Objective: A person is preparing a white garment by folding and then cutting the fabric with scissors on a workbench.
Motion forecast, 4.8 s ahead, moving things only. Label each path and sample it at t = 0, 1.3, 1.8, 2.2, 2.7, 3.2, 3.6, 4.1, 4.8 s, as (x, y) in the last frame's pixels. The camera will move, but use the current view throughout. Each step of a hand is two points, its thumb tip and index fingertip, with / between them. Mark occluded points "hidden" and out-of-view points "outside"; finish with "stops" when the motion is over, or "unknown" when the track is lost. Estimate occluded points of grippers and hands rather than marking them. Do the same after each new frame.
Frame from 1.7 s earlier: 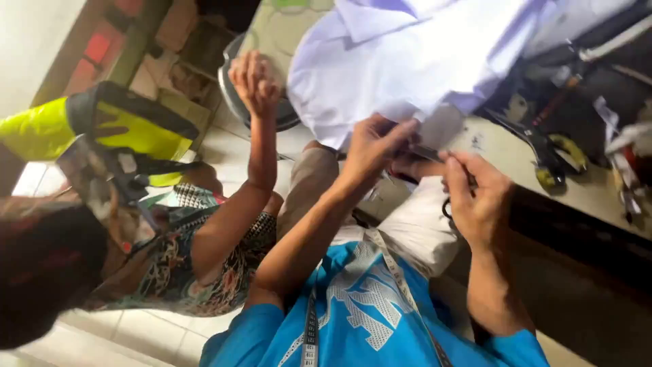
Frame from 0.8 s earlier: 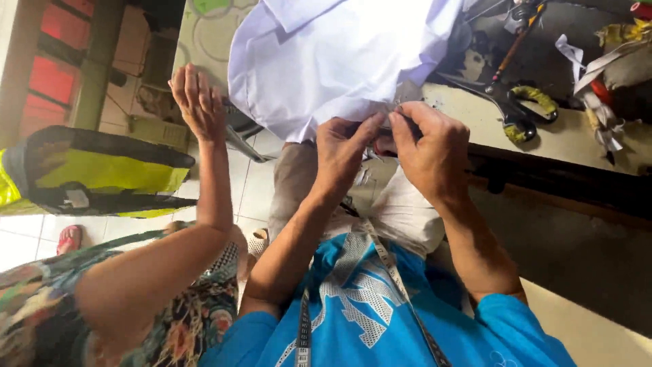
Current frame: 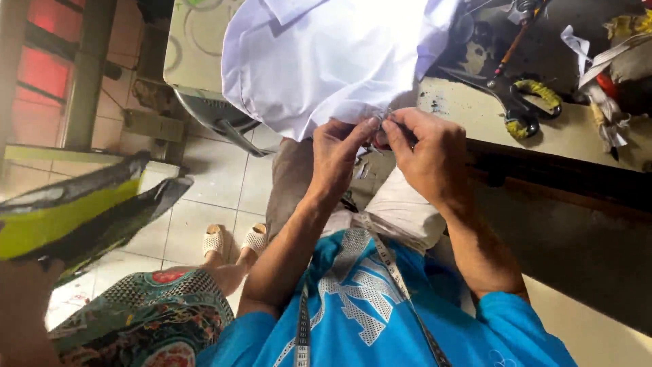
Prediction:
white garment: (331, 56) (331, 67) (324, 20) (299, 18) (299, 10) (284, 15) (290, 10) (295, 19) (293, 16)
small black scissors: (405, 133) (414, 139) (382, 118) (382, 102) hidden hidden hidden hidden hidden
left hand: (389, 117)/(382, 126) (369, 116)/(371, 117) (347, 107)/(347, 117) (322, 84)/(328, 86) (348, 86)/(352, 71) (327, 81)/(342, 99) (345, 77)/(339, 89) (348, 69)/(349, 64) (342, 76)/(345, 76)
right hand: (387, 119)/(389, 120) (379, 123)/(374, 129) (368, 110)/(367, 104) (367, 95)/(367, 91) (344, 68)/(346, 59) (349, 77)/(353, 79) (339, 89)/(348, 91) (340, 95)/(350, 95) (342, 98)/(354, 92)

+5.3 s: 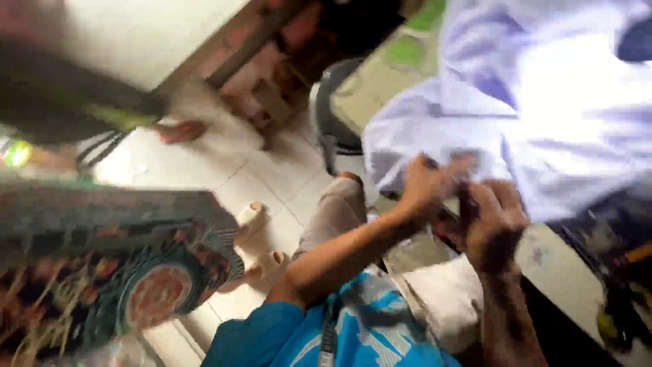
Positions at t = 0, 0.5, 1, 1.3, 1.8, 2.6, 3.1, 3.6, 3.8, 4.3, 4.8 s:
white garment: (514, 112) (516, 131) (508, 137) (502, 138) (499, 138) (501, 140) (498, 141) (497, 144) stops
small black scissors: hidden (478, 208) (510, 207) (524, 218) (521, 221) (503, 238) (519, 249) (510, 240) (509, 230) (488, 216) (506, 225)
left hand: (473, 159)/(472, 154) (488, 156)/(482, 152) (472, 184)/(466, 171) (462, 178)/(457, 174) (461, 179)/(451, 179) (469, 181)/(459, 180) (460, 191)/(469, 183) (457, 182)/(460, 179) (457, 185)/(459, 180) (458, 194)/(463, 189) (457, 190)/(459, 187)
right hand: (464, 186)/(466, 186) (465, 188)/(464, 191) (476, 181)/(478, 178) (492, 189)/(491, 186) (489, 192)/(486, 196) (464, 195)/(465, 198) (500, 199)/(492, 204) (487, 207)/(489, 204) (472, 198)/(484, 198) (472, 195)/(469, 195) (475, 196)/(476, 198)

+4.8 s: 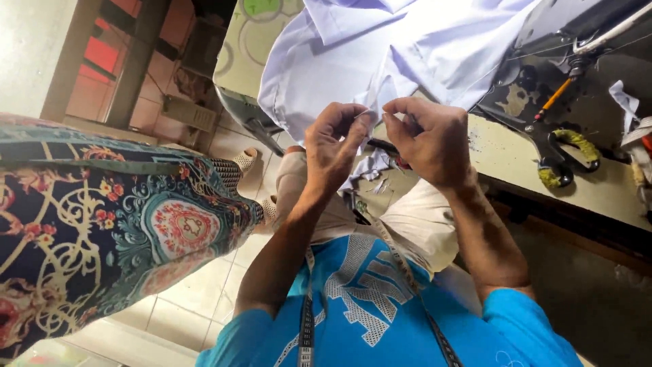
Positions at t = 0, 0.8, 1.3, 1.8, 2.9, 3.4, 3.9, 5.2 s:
white garment: (377, 56) (385, 45) (378, 50) (378, 68) (365, 62) (367, 69) (369, 77) (364, 44)
small black scissors: (410, 127) (425, 130) (389, 134) hidden (553, 142) stops
left hand: (366, 116)/(367, 112) (356, 105)/(358, 100) (354, 113)/(358, 108) (387, 120)/(381, 109) (429, 72)/(414, 15) unknown
right hand: (383, 113)/(386, 115) (395, 124)/(399, 123) (359, 102)/(361, 106) (507, 118)/(539, 117) (426, 115)/(427, 119) (438, 147)/(444, 132) (421, 106)/(432, 106) (409, 84)/(413, 80)

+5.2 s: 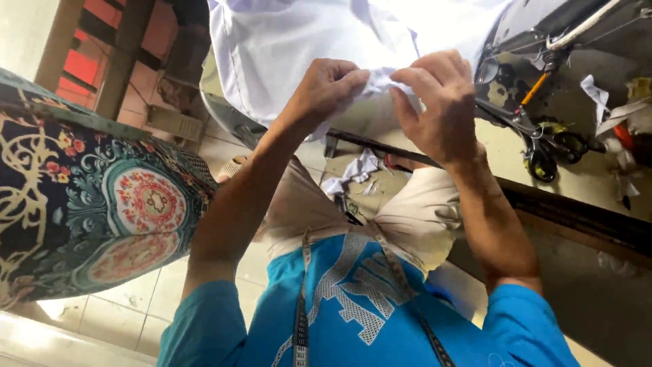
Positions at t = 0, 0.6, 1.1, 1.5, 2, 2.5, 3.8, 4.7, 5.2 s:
white garment: (346, 46) (342, 44) (343, 42) (346, 42) (343, 45) (337, 54) (349, 99) (364, 94) (363, 89)
left hand: (369, 72)/(348, 98) (374, 79)/(361, 101) (376, 81)/(368, 102) (383, 88)/(383, 94) (370, 70)/(361, 94) (363, 115)/(365, 97) (345, 181)/(354, 182) unknown
right hand: (392, 84)/(396, 80) (385, 100)/(390, 103) (367, 96)/(381, 89) (393, 105)/(391, 107) (388, 89)/(384, 95) (385, 105)/(386, 94) (408, 137)/(392, 136) (376, 129)/(383, 119) (388, 113)/(398, 118)

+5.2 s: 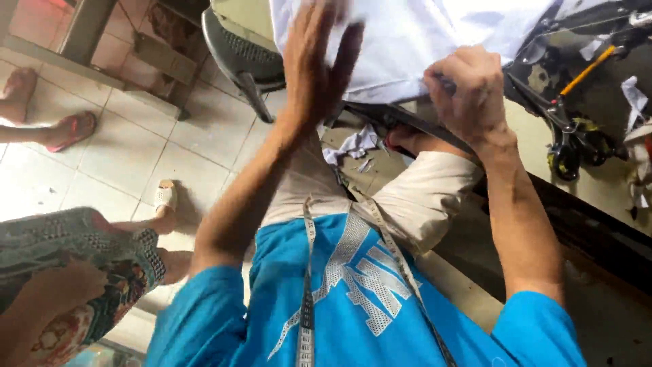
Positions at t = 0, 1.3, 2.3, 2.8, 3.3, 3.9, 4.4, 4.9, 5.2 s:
white garment: (402, 41) outside outside outside outside outside stops
small black scissors: (566, 128) (566, 128) (545, 110) (569, 114) (525, 96) (450, 67) (418, 62) (417, 64) (420, 60)
left hand: (356, 26)/(348, 19) (329, 46)/(309, 50) outside outside (382, 26)/(380, 8) (389, 22)/(388, 14) (386, 23)/(384, 15) (388, 30)/(385, 19) (389, 35)/(387, 24)
right hand: (424, 75)/(434, 82) (430, 55)/(441, 45) (543, 119)/(554, 104) (594, 96)/(584, 101) unknown

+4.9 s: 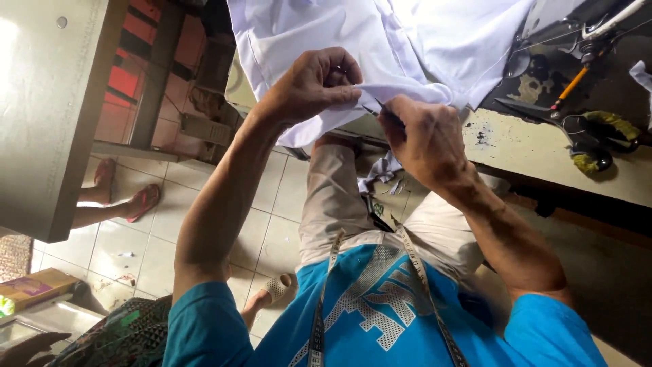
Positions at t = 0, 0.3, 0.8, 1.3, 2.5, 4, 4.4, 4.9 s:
white garment: (382, 56) (383, 56) (383, 59) (379, 58) (378, 57) (376, 56) (368, 62) (371, 73)
small black scissors: (391, 119) (394, 115) (393, 120) (390, 121) (392, 126) (412, 95) (408, 108) (403, 125)
left hand: (362, 96)/(357, 88) (364, 99)/(360, 91) (363, 98)/(359, 90) (368, 101)/(363, 93) (364, 100)/(360, 90) (339, 108)/(343, 90) (320, 138)/(316, 119) (347, 132)/(315, 116)
right hand: (379, 112)/(393, 124) (383, 108)/(398, 123) (382, 113)/(396, 125) (372, 112)/(388, 126) (379, 119)/(392, 131) (386, 104)/(392, 101) (388, 121)/(375, 115) (397, 129)/(396, 128)

